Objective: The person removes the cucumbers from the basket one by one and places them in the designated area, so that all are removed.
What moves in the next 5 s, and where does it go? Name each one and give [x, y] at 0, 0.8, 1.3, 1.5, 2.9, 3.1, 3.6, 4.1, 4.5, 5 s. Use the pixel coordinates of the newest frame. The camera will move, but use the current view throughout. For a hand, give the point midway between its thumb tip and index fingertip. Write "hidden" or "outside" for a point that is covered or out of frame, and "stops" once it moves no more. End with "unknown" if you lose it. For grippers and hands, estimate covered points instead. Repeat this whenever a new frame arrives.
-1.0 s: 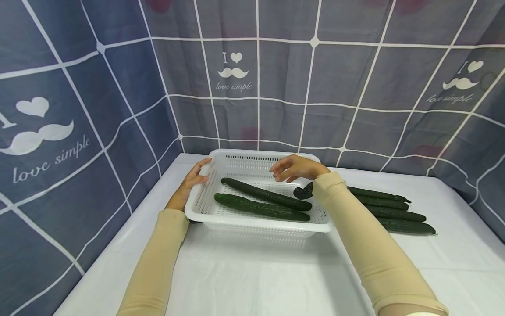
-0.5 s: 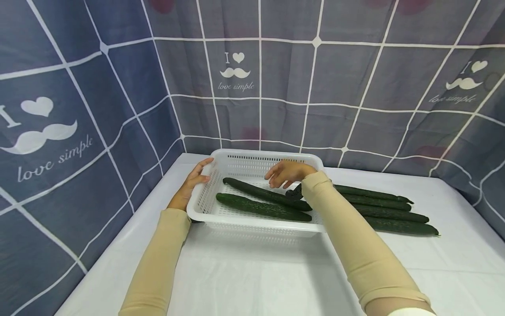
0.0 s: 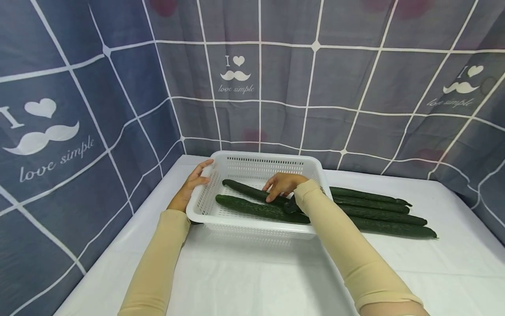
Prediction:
slender dark green cucumber: [266, 196] [267, 187] [267, 176] [266, 174] [261, 163] [266, 162] [282, 161] [297, 168] [310, 174] [327, 184]
right hand: [264, 198] [266, 189] [265, 175] [263, 175] [269, 163] [276, 162] [295, 161] [311, 168] [327, 176] [347, 185]

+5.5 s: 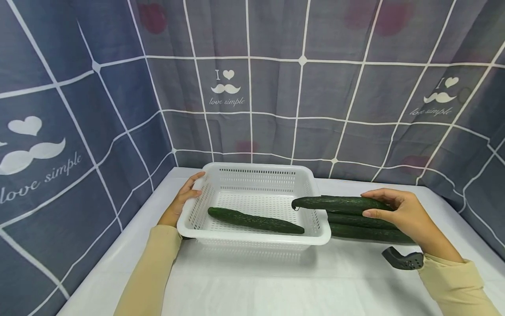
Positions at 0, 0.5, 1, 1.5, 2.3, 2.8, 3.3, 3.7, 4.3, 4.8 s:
slender dark green cucumber: [343, 204] [365, 213] [374, 222] [376, 234] [370, 242] stops
right hand: [363, 205] [388, 215] [402, 226] [396, 240] [376, 250] [375, 249] [369, 225] [357, 215] [339, 201] [325, 194]

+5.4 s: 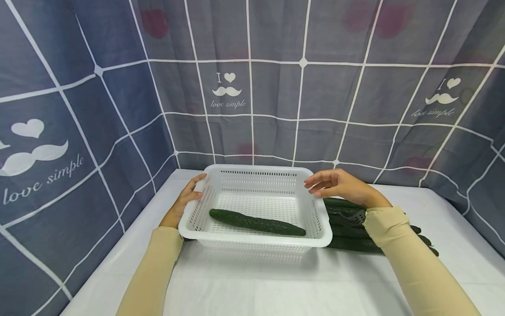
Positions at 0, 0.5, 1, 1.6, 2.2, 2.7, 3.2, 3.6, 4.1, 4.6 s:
thick bumpy green cucumber: [256, 224] [256, 224] [256, 224] [256, 224] [256, 224] [256, 224] [257, 224] [257, 223] [257, 214] [256, 209]
right hand: [310, 192] [297, 191] [285, 193] [270, 201] [260, 209] [258, 220] [260, 228] [259, 227] [261, 218] [260, 211]

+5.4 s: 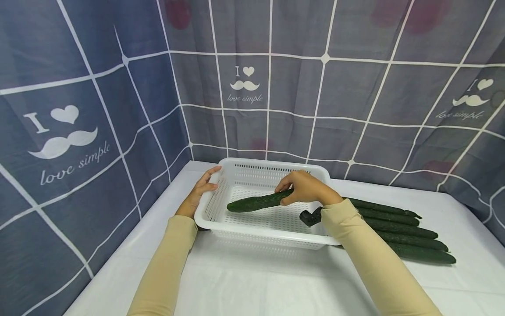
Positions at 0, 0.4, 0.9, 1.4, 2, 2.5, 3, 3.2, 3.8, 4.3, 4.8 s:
thick bumpy green cucumber: [272, 200] [275, 198] [281, 197] [293, 200] [311, 209] [328, 216] [345, 221] [353, 223] [377, 233] [389, 241] [401, 252]
right hand: [277, 201] [283, 199] [294, 199] [310, 203] [330, 212] [349, 221] [364, 226] [372, 230] [399, 241] [410, 249] [426, 261]

